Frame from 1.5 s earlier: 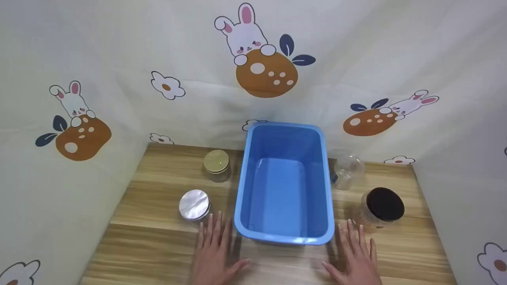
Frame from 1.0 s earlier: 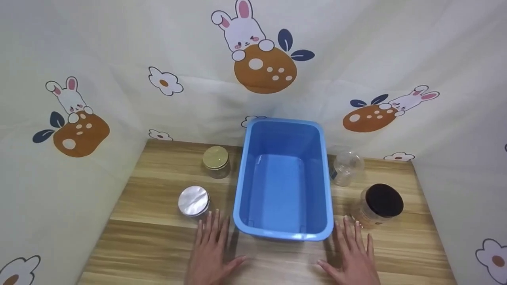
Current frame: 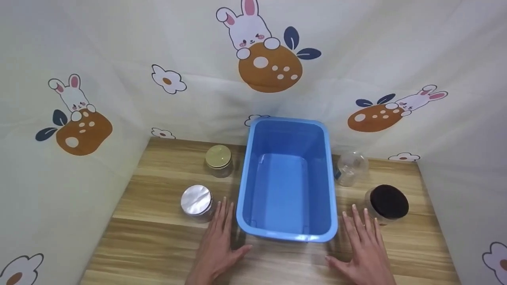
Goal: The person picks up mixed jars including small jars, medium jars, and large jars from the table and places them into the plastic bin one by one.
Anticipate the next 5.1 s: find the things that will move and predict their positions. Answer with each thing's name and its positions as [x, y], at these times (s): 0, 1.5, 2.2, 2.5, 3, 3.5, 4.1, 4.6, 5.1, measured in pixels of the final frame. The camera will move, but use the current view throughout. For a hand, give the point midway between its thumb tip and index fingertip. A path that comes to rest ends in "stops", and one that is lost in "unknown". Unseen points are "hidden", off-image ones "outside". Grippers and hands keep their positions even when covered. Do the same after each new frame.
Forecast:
clear jar with black lid: [383, 207] [383, 207] [383, 207] [383, 207] [383, 207] [380, 206] [379, 204] [380, 197] [375, 192]
left hand: [239, 226] [243, 216] [247, 207] [252, 201] [258, 193] [261, 188] [263, 187] [258, 184] [257, 183]
right hand: [332, 238] [376, 214] [381, 206] [384, 204] [389, 205] [387, 207] [384, 204] [382, 198] [377, 195]

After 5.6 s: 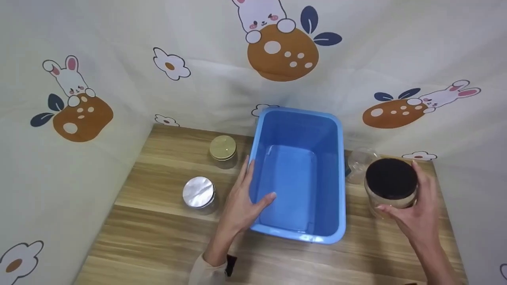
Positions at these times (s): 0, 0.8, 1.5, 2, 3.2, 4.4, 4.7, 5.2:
clear jar with black lid: [390, 188] [377, 175] [372, 168] [365, 156] [332, 141] [307, 139] [307, 136] [299, 133]
right hand: [388, 188] [373, 179] [366, 170] [356, 159] [318, 145] [282, 138] [281, 134] [272, 130]

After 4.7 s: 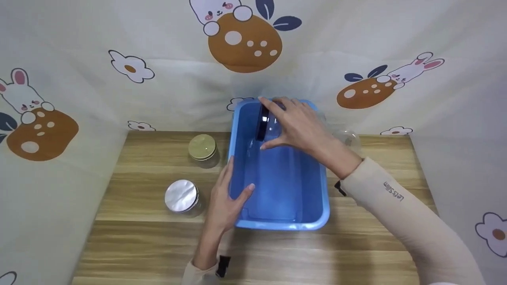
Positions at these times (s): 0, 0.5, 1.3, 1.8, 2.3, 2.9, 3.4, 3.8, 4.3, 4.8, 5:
clear jar with black lid: [282, 125] [270, 126] [263, 130] [261, 132] [262, 131] [268, 136] [270, 138] [268, 137] [271, 138] [264, 151] [264, 151]
right hand: [257, 126] [247, 123] [239, 129] [241, 134] [242, 138] [247, 144] [248, 145] [247, 147] [247, 147] [245, 145] [243, 144]

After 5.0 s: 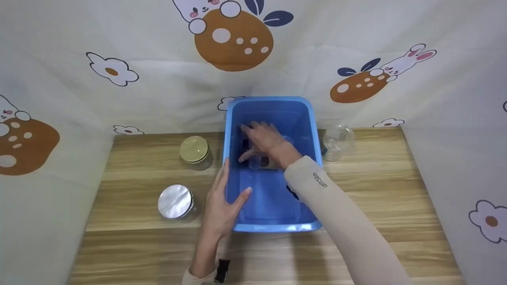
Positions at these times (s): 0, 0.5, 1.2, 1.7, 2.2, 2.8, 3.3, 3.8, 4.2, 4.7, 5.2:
right hand: [236, 144] [234, 136] [232, 121] [231, 118] [234, 116] [245, 118] [259, 120] [275, 119] [282, 121] [295, 124] [309, 124]

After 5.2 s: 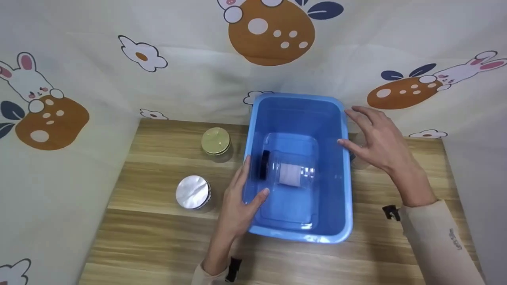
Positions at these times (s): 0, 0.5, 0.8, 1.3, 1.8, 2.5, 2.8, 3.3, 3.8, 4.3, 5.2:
right hand: [340, 129] [353, 132] [359, 134] [361, 139] [363, 142] [367, 144] stops

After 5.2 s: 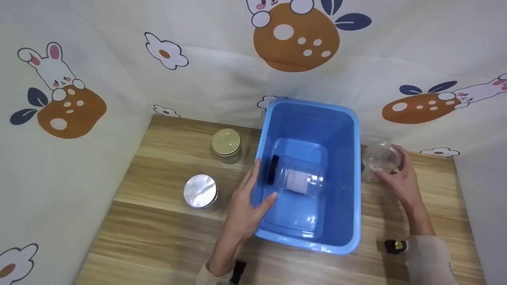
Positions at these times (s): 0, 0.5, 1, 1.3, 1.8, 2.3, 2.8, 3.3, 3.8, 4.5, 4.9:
clear jar with transparent lid: [380, 162] [383, 162] [385, 162] [386, 162] [390, 164] [392, 164] [393, 165] [396, 164] [398, 164] [395, 165] [394, 165]
right hand: [379, 160] [381, 160] [385, 160] [387, 159] [390, 160] [390, 158] [393, 157] [397, 153] [396, 152] [391, 156] [390, 156]

